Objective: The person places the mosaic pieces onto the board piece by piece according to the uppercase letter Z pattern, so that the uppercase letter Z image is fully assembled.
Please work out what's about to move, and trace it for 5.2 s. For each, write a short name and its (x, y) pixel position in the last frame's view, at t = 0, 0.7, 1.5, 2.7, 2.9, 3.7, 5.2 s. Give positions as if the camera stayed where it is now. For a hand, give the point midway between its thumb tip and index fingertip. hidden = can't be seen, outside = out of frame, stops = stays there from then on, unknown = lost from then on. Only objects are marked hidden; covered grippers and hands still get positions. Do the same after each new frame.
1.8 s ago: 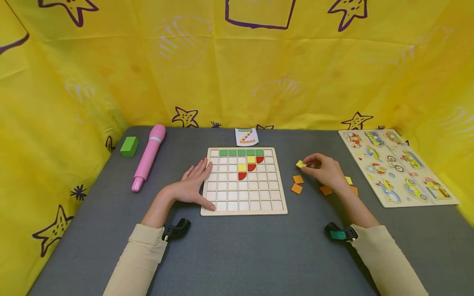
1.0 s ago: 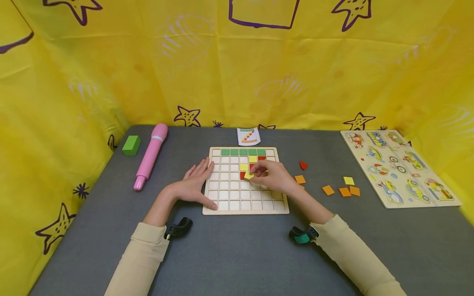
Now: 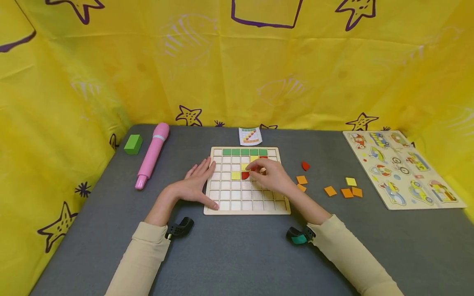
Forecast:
red quarter-circle tile: (306, 166) (306, 165) (298, 166) (253, 177) (244, 182) (235, 185) (235, 184)
right hand: (246, 172) (302, 166) (297, 166) (252, 180) (242, 184) (233, 186) (324, 176)

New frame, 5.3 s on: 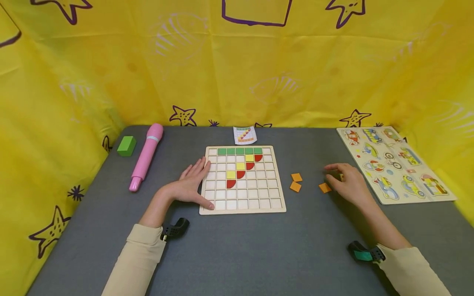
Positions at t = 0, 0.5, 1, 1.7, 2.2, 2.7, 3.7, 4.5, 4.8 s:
yellow square tile: (342, 177) (328, 175) (318, 173) (299, 171) (263, 178) (231, 184) (221, 184) stops
right hand: (325, 173) (325, 173) (317, 173) (300, 173) (264, 180) (233, 187) (228, 185) (289, 188) (296, 189)

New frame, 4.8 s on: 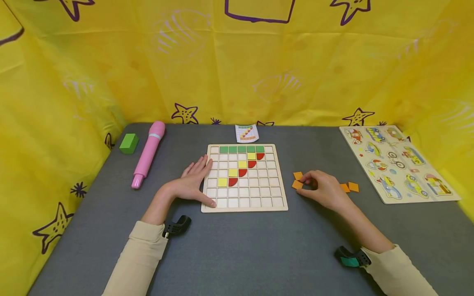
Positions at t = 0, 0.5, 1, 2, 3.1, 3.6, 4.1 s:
orange square tile: (297, 185) (297, 185) (282, 184) (230, 191) (222, 192) stops
right hand: (298, 188) (299, 187) (284, 187) (230, 193) (235, 191) (268, 183) (295, 175)

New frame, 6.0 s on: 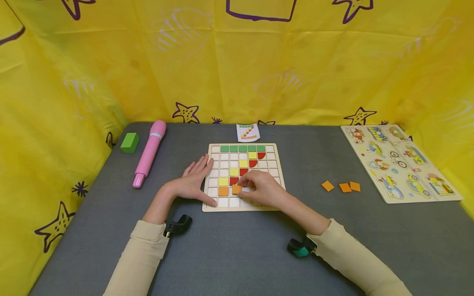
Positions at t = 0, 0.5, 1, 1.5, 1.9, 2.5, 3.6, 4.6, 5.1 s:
orange square tile: (327, 186) (327, 186) (327, 186) (327, 186) (326, 185) (325, 185) (282, 182) (245, 191) (245, 191)
right hand: (236, 192) (234, 193) (243, 189) (274, 185) (308, 183) (322, 187) (281, 185) (245, 194) (247, 193)

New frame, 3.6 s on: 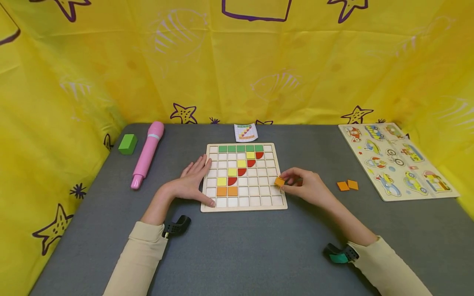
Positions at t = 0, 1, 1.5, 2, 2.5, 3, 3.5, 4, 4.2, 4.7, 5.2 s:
orange square tile: (280, 182) (243, 190) stops
orange square tile: (343, 186) (343, 186) (343, 186) (343, 186) (343, 186) (343, 186) (321, 186) (317, 186) (309, 185) (280, 185) (260, 190)
right hand: (279, 184) (243, 194) (245, 193) (279, 186) (310, 185) (334, 185) (317, 187) (315, 187) (307, 186) (278, 187) (258, 194)

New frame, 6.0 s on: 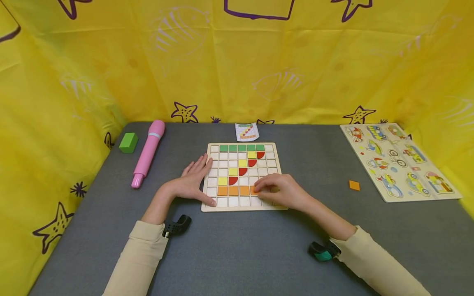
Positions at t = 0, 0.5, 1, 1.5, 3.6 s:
orange square tile: (354, 185) (354, 185) (354, 185) (354, 186) (270, 190)
right hand: (255, 195) (284, 185) (313, 183) (341, 184) (269, 192)

